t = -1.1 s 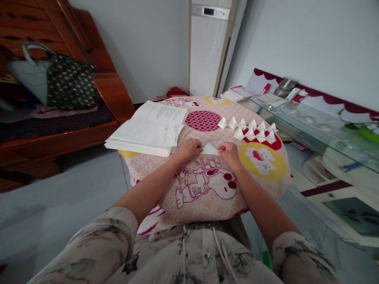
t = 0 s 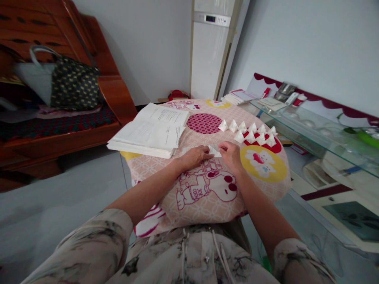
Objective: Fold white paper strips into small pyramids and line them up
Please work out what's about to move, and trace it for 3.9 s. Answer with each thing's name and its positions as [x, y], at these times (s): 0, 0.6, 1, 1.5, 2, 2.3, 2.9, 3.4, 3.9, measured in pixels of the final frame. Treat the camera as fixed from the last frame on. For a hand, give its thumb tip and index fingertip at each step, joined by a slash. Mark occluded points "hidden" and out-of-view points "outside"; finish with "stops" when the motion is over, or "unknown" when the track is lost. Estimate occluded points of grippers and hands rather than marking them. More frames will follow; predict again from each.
small folded white paper piece: [214, 152] [211, 151] [214, 153] [211, 150] [211, 151] [210, 151] [206, 152] [206, 155] [208, 132]
left hand: [204, 158]/[213, 158] [204, 157]/[211, 159] [204, 158]/[211, 159] [204, 156]/[210, 156] [207, 155]/[208, 152] [203, 155]/[206, 152] [192, 153]/[199, 150] [199, 133]/[204, 130] [195, 129]/[198, 125]
right hand: [221, 150]/[216, 150] [216, 156]/[213, 155] [225, 157]/[224, 157] [215, 153]/[212, 154] [213, 154]/[212, 153] [212, 154]/[212, 153] [214, 155]/[213, 153] [210, 154]/[207, 148] [214, 133]/[216, 135]

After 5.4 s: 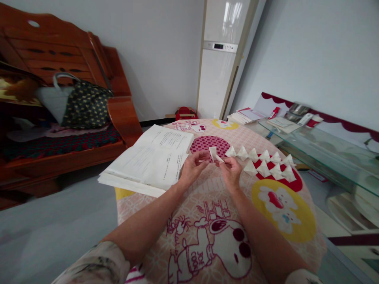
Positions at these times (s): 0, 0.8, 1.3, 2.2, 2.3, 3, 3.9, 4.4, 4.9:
small folded white paper piece: [215, 156] [206, 164] [208, 162] [211, 166] [211, 166] [211, 167] [212, 169] stops
left hand: [210, 162]/[210, 155] [209, 164]/[205, 167] [212, 167]/[210, 164] [211, 167]/[211, 161] [211, 167]/[211, 162] [212, 168]/[212, 164] [213, 171]/[214, 163] [214, 172]/[215, 165] unknown
right hand: [220, 162]/[221, 163] [214, 164]/[211, 162] [216, 163]/[213, 163] [214, 164]/[215, 165] stops

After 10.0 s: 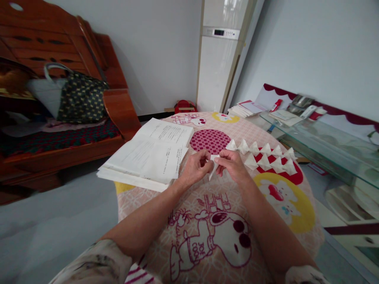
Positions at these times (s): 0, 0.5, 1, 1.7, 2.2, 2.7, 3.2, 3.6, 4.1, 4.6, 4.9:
left hand: [212, 163]/[208, 163] [212, 165]/[212, 164] [217, 158]/[212, 162] [218, 159]/[210, 166] [216, 161]/[209, 163] [212, 159]/[207, 164] [207, 150]/[210, 159] [213, 159]/[208, 161] [220, 166]/[213, 161] [220, 163]/[216, 159] [217, 163]/[212, 163]
right hand: [213, 160]/[220, 163] [216, 162]/[219, 163] [213, 166]/[217, 162] [215, 163]/[218, 166] [217, 159]/[221, 160] [222, 156]/[223, 156] [214, 162]/[212, 155] [219, 157]/[218, 158] [219, 157]/[220, 159] [219, 156]/[220, 160] [216, 158]/[220, 160]

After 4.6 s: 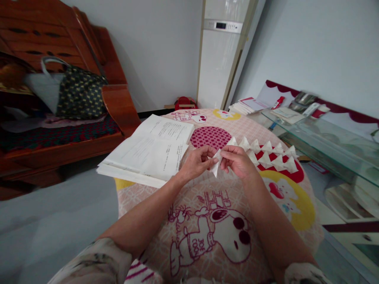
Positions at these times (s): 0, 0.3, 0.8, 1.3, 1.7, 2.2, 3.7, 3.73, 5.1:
small folded white paper piece: [216, 163] [216, 163] [217, 163] [215, 163] [215, 162] [209, 155] [212, 176] stops
left hand: [221, 161]/[216, 157] [217, 160]/[213, 160] [215, 160]/[212, 162] [215, 153]/[215, 156] [217, 154]/[210, 162] [209, 147]/[207, 147] [212, 173]/[213, 171] [212, 175]/[214, 171] [207, 176]/[211, 166]
right hand: [220, 154]/[221, 157] [217, 155]/[221, 158] [217, 157]/[220, 158] [216, 156]/[219, 159] [217, 153]/[219, 158] [212, 162]/[213, 165] [214, 168]/[217, 172] [214, 168]/[216, 172] [217, 174]/[216, 173]

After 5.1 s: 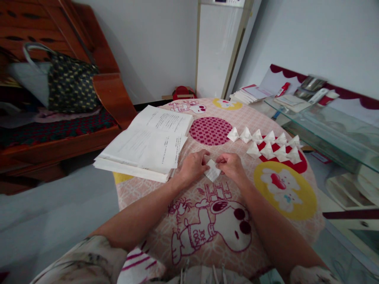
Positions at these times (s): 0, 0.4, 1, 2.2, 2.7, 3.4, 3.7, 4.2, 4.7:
left hand: [207, 168]/[211, 158] [206, 167]/[209, 165] [212, 170]/[215, 172] [201, 166]/[205, 162] [200, 172]/[207, 176] [210, 173]/[209, 171] [212, 176]/[212, 176] [212, 176]/[214, 175] [211, 175]/[216, 173]
right hand: [217, 166]/[216, 165] [217, 166]/[215, 165] [221, 165]/[223, 166] [213, 163]/[209, 162] [213, 163]/[209, 161] [213, 162]/[210, 159] [219, 165]/[217, 162] [223, 171]/[222, 171] [223, 171]/[221, 173]

